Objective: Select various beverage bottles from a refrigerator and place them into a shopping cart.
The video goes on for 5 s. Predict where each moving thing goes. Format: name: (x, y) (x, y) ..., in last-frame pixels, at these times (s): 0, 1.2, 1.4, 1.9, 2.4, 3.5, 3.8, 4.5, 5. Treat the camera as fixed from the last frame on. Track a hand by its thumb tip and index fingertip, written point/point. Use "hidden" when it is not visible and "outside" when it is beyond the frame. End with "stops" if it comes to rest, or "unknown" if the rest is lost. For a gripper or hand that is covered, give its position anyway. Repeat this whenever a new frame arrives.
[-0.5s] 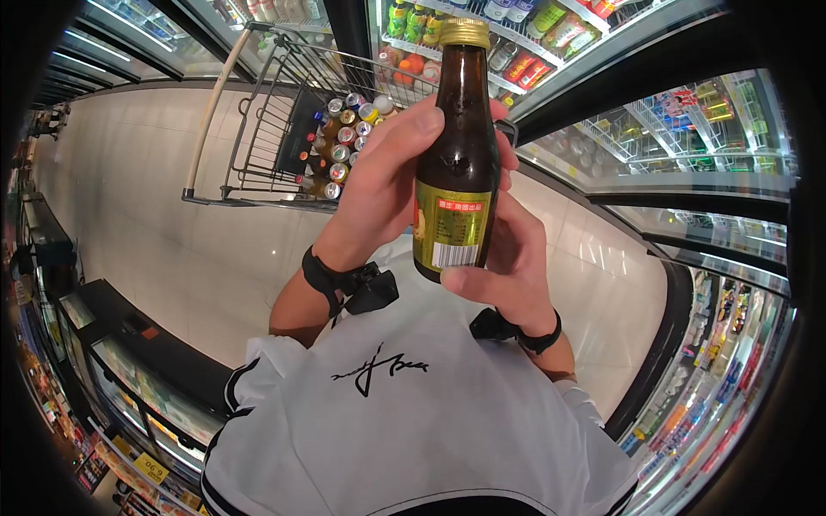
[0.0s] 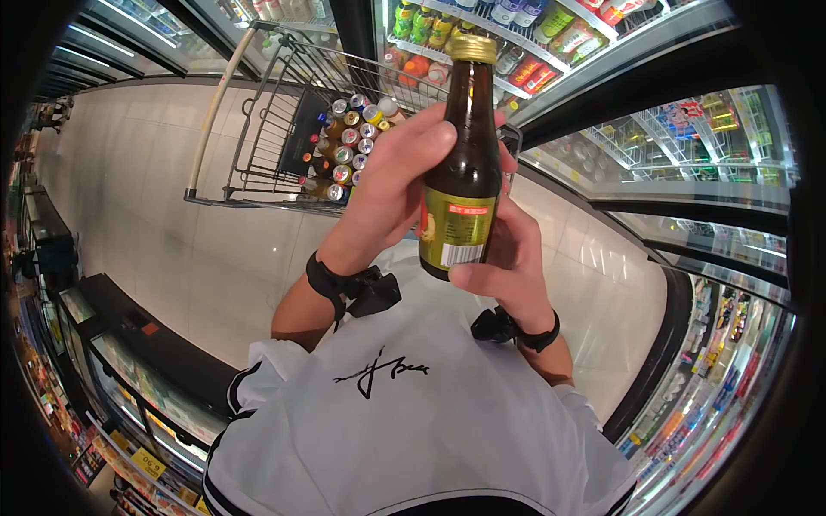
brown glass bottle with gold cap: (462, 168) (495, 199) (503, 186) (515, 171) (527, 163) (592, 224) (589, 245) (588, 263) (584, 259)
white drink bottle with silver cap: hidden hidden hidden hidden (426, 157) (582, 69) (591, 79) (594, 94) (601, 86)
left hand: (441, 116)/(496, 113) (414, 150)/(410, 146) (385, 172)/(373, 165) (384, 180)/(384, 180) (412, 153)/(410, 146) outside/(574, 13) outside outside outside/(587, 28)
right hand: (452, 267)/(448, 192) (505, 191)/(479, 187) (519, 172)/(489, 180) (524, 162)/(503, 172) (537, 156)/(514, 160) (619, 234)/(559, 207) (613, 267)/(549, 236) (605, 287)/(546, 251) (601, 285)/(543, 245)

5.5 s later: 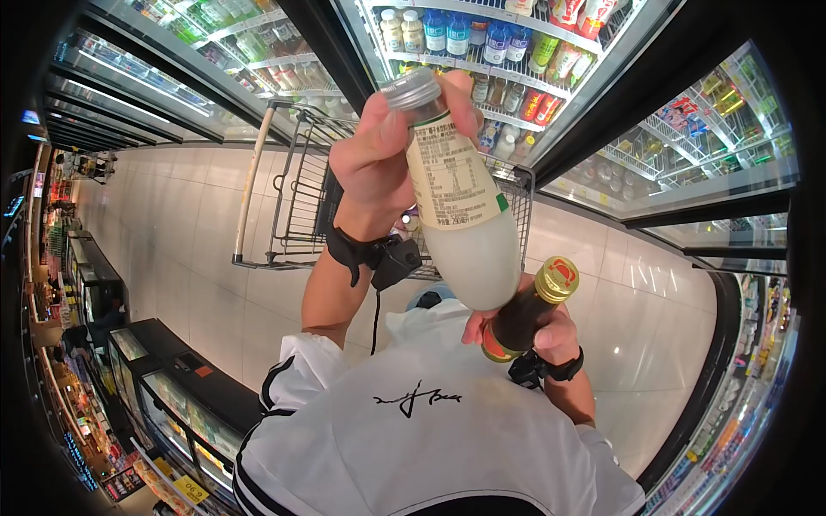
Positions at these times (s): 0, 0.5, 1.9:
brown glass bottle with gold cap: (525, 313) (526, 314) (530, 288)
left hand: (389, 116)/(458, 126) (379, 117)/(461, 117) (427, 88)/(476, 120)
right hand: (537, 339)/(491, 300) (538, 339)/(490, 294) (550, 297)/(504, 277)

